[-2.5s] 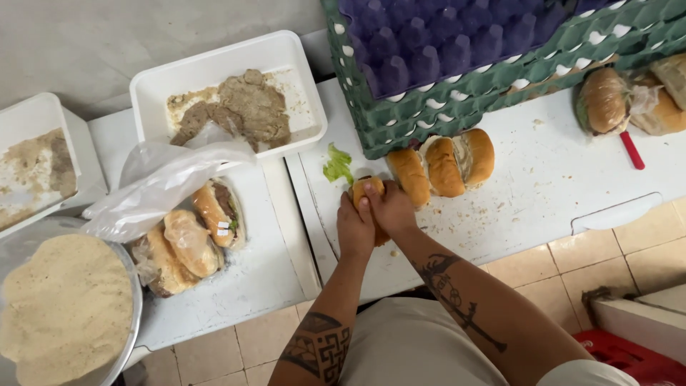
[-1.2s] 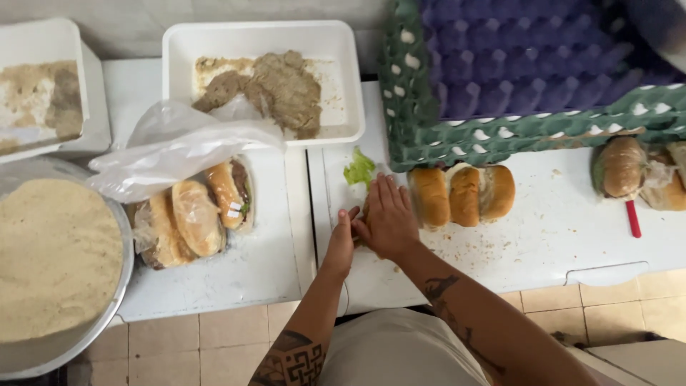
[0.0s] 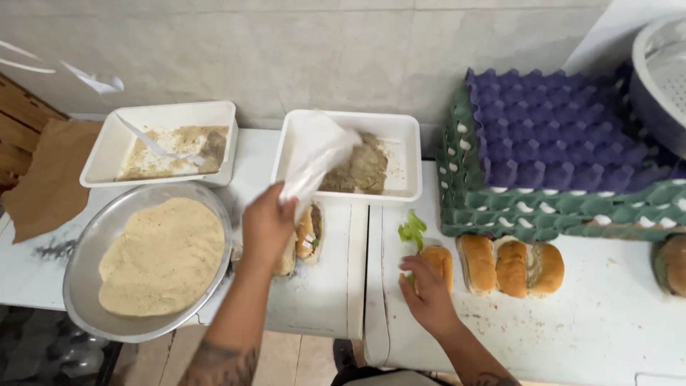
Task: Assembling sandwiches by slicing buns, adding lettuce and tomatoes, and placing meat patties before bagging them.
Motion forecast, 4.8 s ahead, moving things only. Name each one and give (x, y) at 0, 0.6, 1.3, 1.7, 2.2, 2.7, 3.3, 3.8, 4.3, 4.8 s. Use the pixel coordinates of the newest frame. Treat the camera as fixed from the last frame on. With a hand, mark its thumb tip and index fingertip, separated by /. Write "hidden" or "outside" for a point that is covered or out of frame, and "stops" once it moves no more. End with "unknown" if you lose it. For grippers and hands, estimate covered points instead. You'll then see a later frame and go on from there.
bunch of translucent plastic bags: (316, 155) (353, 320) (311, 288) (315, 288) (296, 280) (340, 258) stops
single clear plastic bag: hidden hidden (402, 308) (406, 315) (367, 320) (413, 315) (420, 298) (435, 304) (428, 313) (446, 296)
left hand: (295, 203)/(289, 192) (335, 292)/(335, 291) (395, 304)/(398, 278) (387, 293)/(386, 288) (355, 268)/(355, 259) (366, 246)/(376, 238) (367, 291)/(369, 290) (349, 304)/(359, 292) (387, 342)/(401, 319) (427, 284)/(403, 271)
right hand: (403, 278)/(400, 264) (383, 290)/(379, 281) (408, 282)/(403, 282) (414, 285)/(408, 285) (376, 346)/(371, 347) (460, 292)/(438, 277) (458, 303)/(455, 306) (430, 306)/(433, 308) (438, 296)/(440, 286) (418, 266)/(445, 267)

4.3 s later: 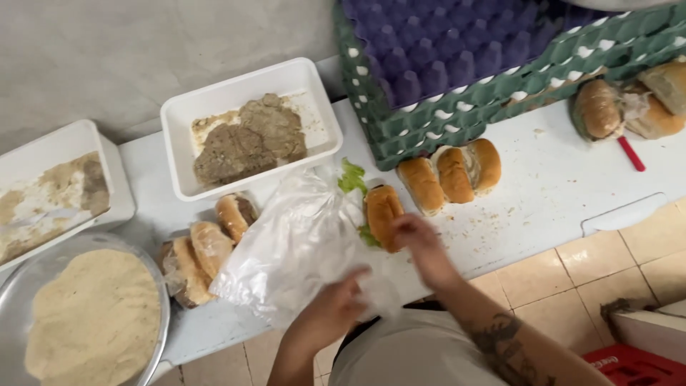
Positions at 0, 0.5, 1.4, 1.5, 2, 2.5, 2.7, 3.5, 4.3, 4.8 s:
meat and lettuce sandwich: (384, 218) (380, 216) (439, 202) (451, 206) (392, 269) (364, 245) (378, 245) (364, 244) (398, 248) (402, 251)
single clear plastic bag: (367, 284) (379, 257) (379, 257) (379, 257) (359, 246) (358, 216) (368, 205) (371, 239) (442, 268) (431, 266)
left hand: (359, 306)/(366, 276) (381, 229)/(357, 225) (387, 289)/(363, 221) (377, 299)/(366, 246) (341, 216)/(350, 223) (393, 281)/(411, 251) (364, 275)/(370, 250) (425, 296)/(422, 288) (352, 277)/(324, 259) (348, 283)/(344, 306)
right hand: (394, 237)/(392, 228) (366, 216)/(395, 204) (447, 186)/(426, 179) (465, 193)/(439, 184) (400, 279)/(368, 249) (364, 270)/(362, 232) (372, 268)/(369, 229) (366, 234)/(358, 203) (404, 239)/(374, 226) (405, 250)/(387, 199)

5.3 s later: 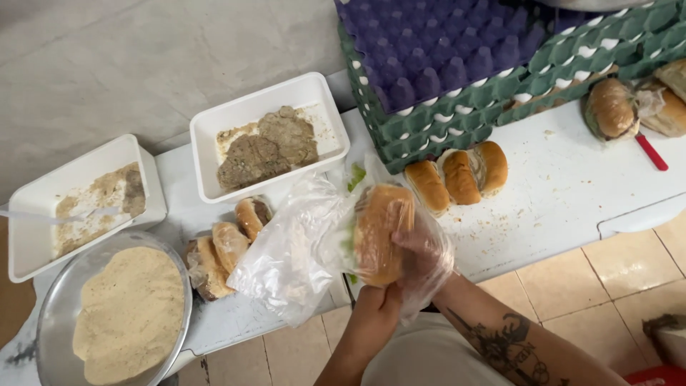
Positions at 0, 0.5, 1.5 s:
meat and lettuce sandwich: (381, 234) (361, 239) (326, 278)
single clear plastic bag: (391, 241) (379, 243) (376, 249)
left hand: (397, 285)/(404, 295) (411, 304)/(399, 320) (301, 273)/(326, 254)
right hand: (393, 233)/(376, 194) (368, 238)/(368, 206) (376, 324)/(357, 289)

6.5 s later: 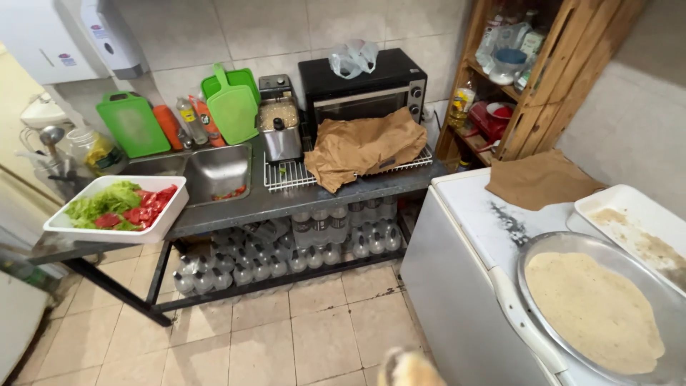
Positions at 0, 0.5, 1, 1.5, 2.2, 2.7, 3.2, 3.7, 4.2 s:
meat and lettuce sandwich: hidden hidden (411, 380) outside outside outside outside outside outside
single clear plastic bag: hidden (450, 369) (441, 371) outside outside outside outside outside outside

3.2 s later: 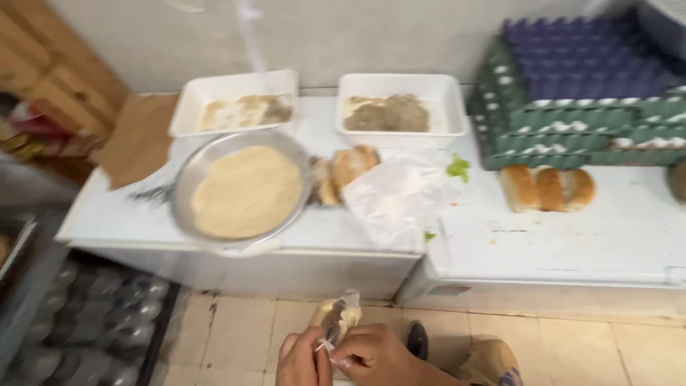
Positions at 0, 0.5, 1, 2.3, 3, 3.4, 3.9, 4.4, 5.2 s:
meat and lettuce sandwich: (336, 324) (469, 239) (467, 235) (459, 245) (465, 243) (461, 240) (462, 241) (458, 244) (454, 241)
single clear plastic bag: (338, 322) (467, 240) (470, 231) (459, 240) (462, 239) (458, 237) (459, 236) (454, 236) (451, 237)
left hand: (319, 346)/(326, 331) (452, 249)/(455, 236) (468, 236)/(472, 222) (453, 233)/(449, 221) (447, 230)/(447, 223) (451, 220)/(451, 215) (453, 225)/(449, 223) (447, 230)/(439, 231) (451, 230)/(440, 243)
right hand: (332, 354)/(333, 359) (463, 251)/(468, 255) (472, 237)/(466, 230) (464, 225)/(466, 223) (457, 228)/(460, 227) (457, 227)/(461, 225) (456, 229)/(454, 226) (457, 229)/(455, 226) (451, 241)/(444, 231)

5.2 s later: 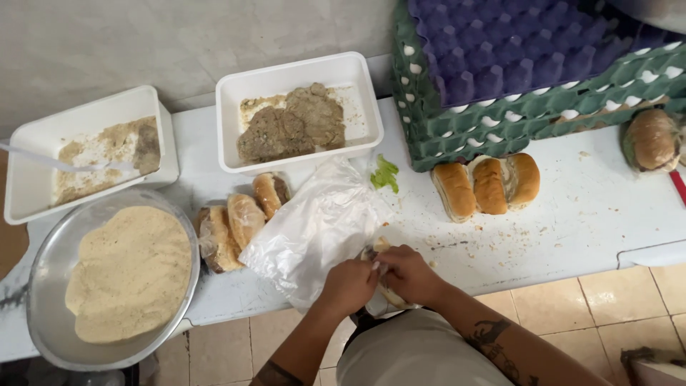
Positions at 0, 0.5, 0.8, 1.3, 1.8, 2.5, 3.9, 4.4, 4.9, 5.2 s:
meat and lettuce sandwich: (386, 277) (384, 286) (385, 284) (402, 282) (397, 278) (403, 263) (394, 251) stops
single clear plastic bag: (382, 272) (380, 279) (377, 282) (403, 277) (398, 274) (397, 261) (388, 252) stops
left hand: (379, 269)/(371, 282) (371, 264)/(361, 286) (366, 245)/(374, 249) (399, 268)/(404, 260) (397, 264)/(400, 252) (390, 261)/(385, 246) (377, 256)/(373, 252) (376, 265)/(370, 254) (381, 261)/(373, 257) (371, 257)/(365, 256)
right hand: (384, 274)/(374, 265) (375, 272)/(381, 274) (386, 287)/(385, 283) (400, 246)/(399, 251) (407, 261)/(405, 258) (391, 262)/(388, 253) (380, 262)/(381, 263) (381, 261)/(386, 257) (384, 262)/(386, 259) (378, 263)/(383, 257)

